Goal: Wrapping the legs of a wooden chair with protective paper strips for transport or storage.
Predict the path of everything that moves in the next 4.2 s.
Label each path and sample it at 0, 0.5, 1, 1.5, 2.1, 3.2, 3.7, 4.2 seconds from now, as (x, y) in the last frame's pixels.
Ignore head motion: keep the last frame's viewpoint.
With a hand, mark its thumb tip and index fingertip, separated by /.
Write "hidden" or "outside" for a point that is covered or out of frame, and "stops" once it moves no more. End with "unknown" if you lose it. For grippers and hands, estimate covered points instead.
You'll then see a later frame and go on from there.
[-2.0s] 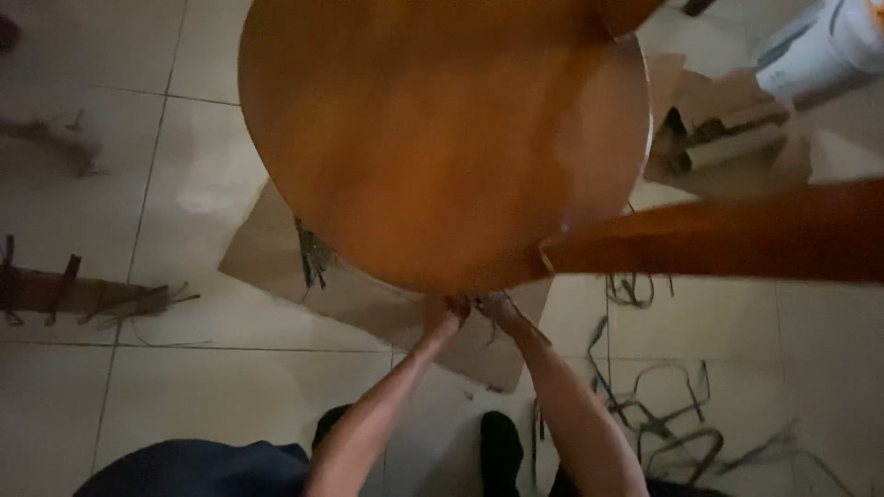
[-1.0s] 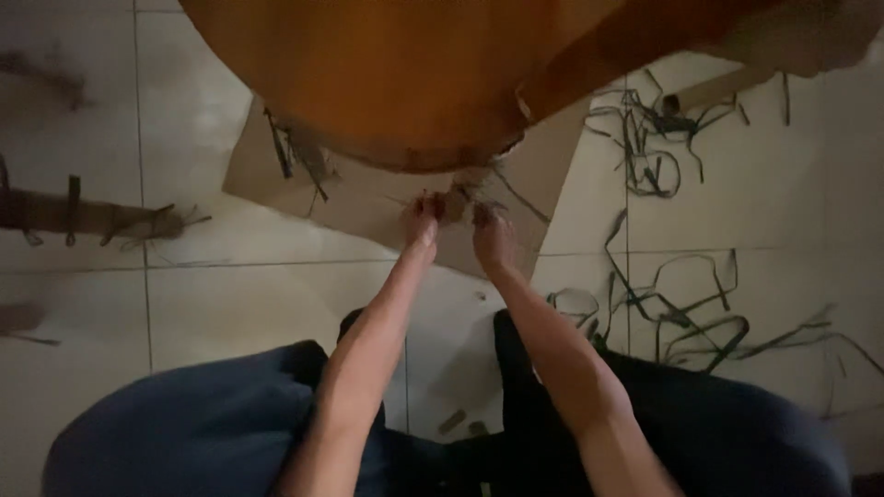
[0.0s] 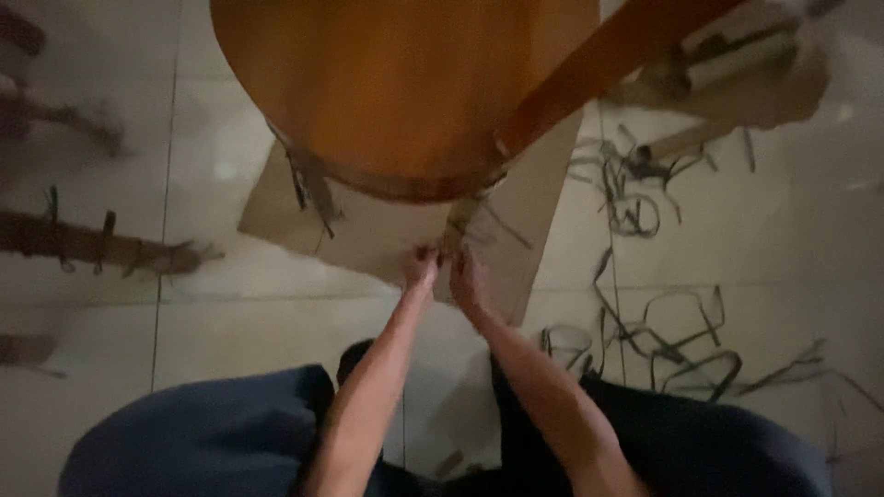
left hand: (437, 243)/(437, 245) (454, 248)/(452, 248) (461, 246)/(451, 249) (461, 249)/(450, 250) (458, 249)/(450, 252) (463, 253)/(456, 252) (463, 242)/(454, 249) (462, 235)/(454, 242)
right hand: (454, 257)/(455, 245) (457, 261)/(456, 258) (455, 263)/(454, 261) (464, 255)/(458, 252) (457, 265)/(452, 263) (468, 242)/(463, 246) (459, 255)/(455, 258) (464, 238)/(461, 250)

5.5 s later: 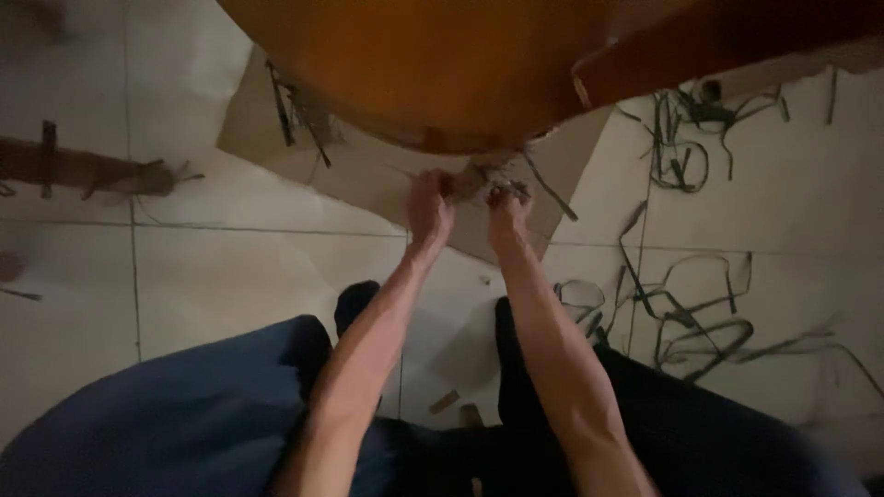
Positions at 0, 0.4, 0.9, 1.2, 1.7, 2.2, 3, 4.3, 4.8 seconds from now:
thin tying string: (481, 185) (487, 184) (477, 188) (477, 187) (469, 187) (473, 187) (473, 182) (475, 180) (482, 166)
left hand: (451, 193)/(451, 181) (469, 184)/(466, 180) (473, 190)/(470, 182) (470, 188)/(465, 183) (464, 182)/(457, 184) (474, 180)/(456, 183) (474, 183)/(455, 182) (463, 179)/(455, 176) (435, 188)/(438, 202)
right hand: (507, 181)/(525, 184) (513, 190)/(519, 186) (475, 217)/(479, 215) (481, 207)/(488, 200) (468, 197)/(463, 208) (477, 192)/(473, 204) (482, 183)/(472, 194) (492, 189)/(488, 192) (515, 228)/(515, 228)

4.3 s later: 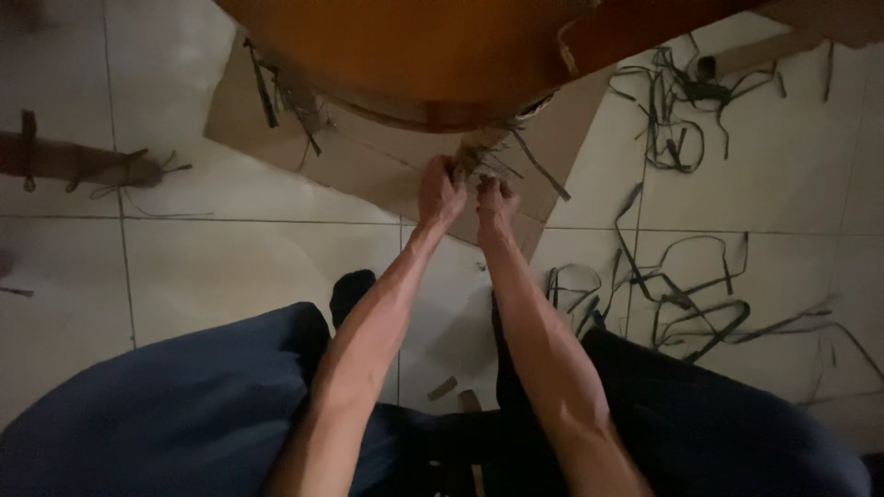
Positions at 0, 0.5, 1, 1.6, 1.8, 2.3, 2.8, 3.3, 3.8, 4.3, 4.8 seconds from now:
dark raffia string: (680, 146) (680, 146) (680, 146) (680, 146) (680, 146) (686, 132) (467, 160) (461, 266) (482, 228) (482, 217) (480, 216)
left hand: (463, 169)/(455, 166) (435, 179)/(438, 193) (392, 212)/(386, 208) (396, 218)/(388, 214) (391, 221)/(387, 216) (388, 221)/(387, 221) (453, 174)/(439, 180) (489, 263)/(488, 226) (493, 225)/(467, 250) (476, 204)/(442, 227) (469, 203)/(438, 229)
right hand: (492, 179)/(488, 182) (517, 217)/(516, 218) (592, 215)/(596, 209) (655, 149)/(675, 142) (684, 143)/(708, 135) (697, 150)/(698, 153) (514, 126)/(505, 126) (458, 276)/(481, 291) (491, 237)/(495, 246) (496, 218)/(499, 241) (494, 213)/(504, 234)

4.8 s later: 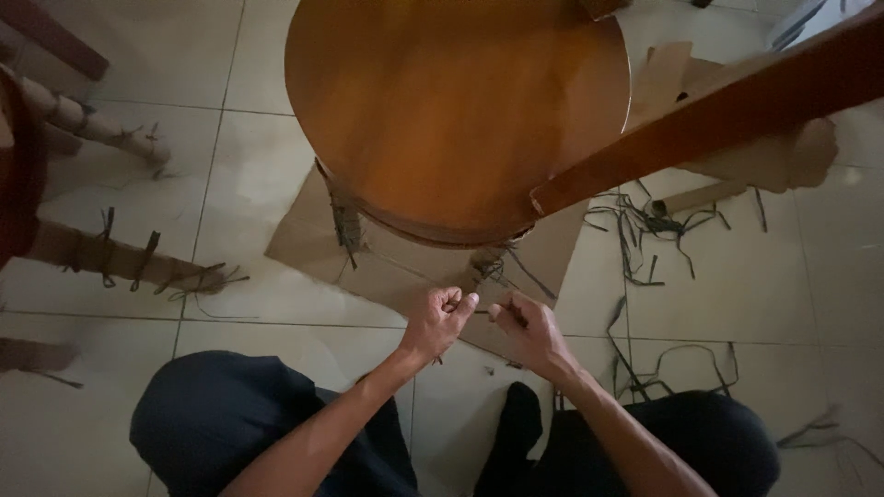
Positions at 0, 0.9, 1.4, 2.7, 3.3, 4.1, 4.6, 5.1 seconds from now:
dark raffia string: (482, 311) (483, 309) (489, 302) (481, 292) (470, 281) (468, 280) (467, 280) (450, 259)
left hand: (473, 300)/(450, 320) (473, 298)/(452, 316) (472, 296)/(450, 319) (453, 278)/(440, 298) (430, 261)/(414, 281) (430, 260)/(416, 282) (429, 258)/(415, 281) (383, 233)/(369, 248)
right hand: (493, 308)/(502, 324) (493, 303)/(499, 318) (507, 298)/(507, 312) (512, 292)/(514, 305) (511, 292)/(512, 304) (508, 293)/(512, 306) (510, 296)/(512, 309) (529, 279)/(533, 290)

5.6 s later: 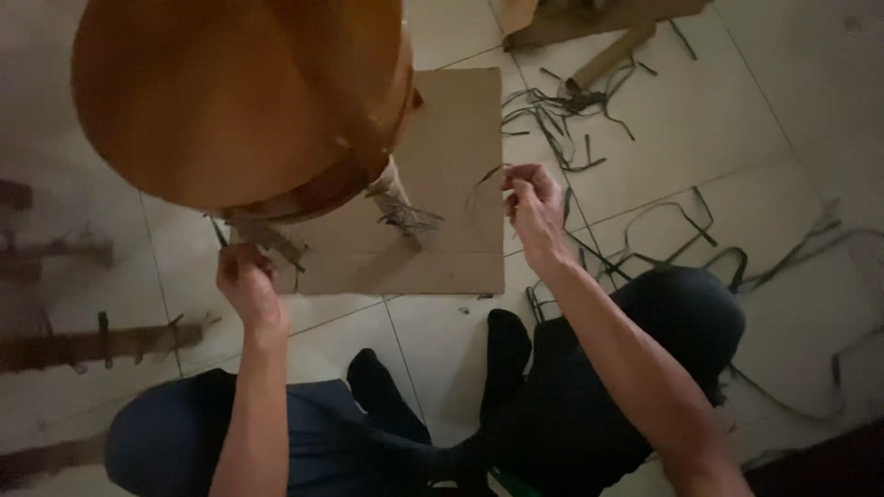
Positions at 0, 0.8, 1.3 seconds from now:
left hand: (246, 239)/(250, 258) (220, 180)/(210, 209) (127, 180)/(161, 175)
right hand: (517, 183)/(506, 176) (411, 72)/(394, 99) (370, 148)/(359, 156)

